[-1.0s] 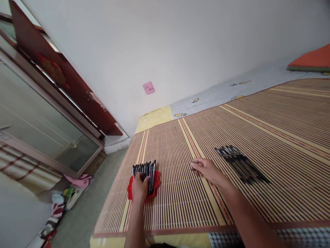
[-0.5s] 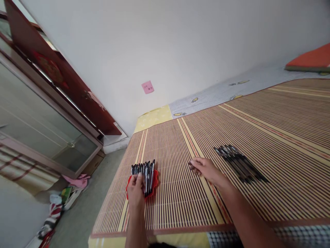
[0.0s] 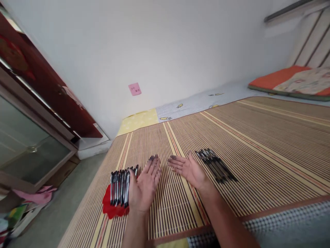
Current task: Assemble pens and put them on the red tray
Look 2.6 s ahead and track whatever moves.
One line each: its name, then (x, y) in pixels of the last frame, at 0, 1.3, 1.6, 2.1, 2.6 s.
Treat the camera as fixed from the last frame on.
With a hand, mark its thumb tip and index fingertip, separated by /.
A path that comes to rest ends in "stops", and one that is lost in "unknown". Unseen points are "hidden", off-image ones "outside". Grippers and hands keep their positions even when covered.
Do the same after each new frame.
black pen: (208, 167) (208, 167) (206, 163) (193, 173) (171, 176)
left hand: (132, 166)/(149, 156) (153, 173)/(150, 182) (153, 173)/(151, 182) (158, 172)/(157, 179) (176, 180)/(173, 176)
right hand: (189, 150)/(172, 157) (188, 170)/(186, 170) (212, 166)/(211, 165) (194, 171)/(194, 172) (185, 167)/(184, 168)

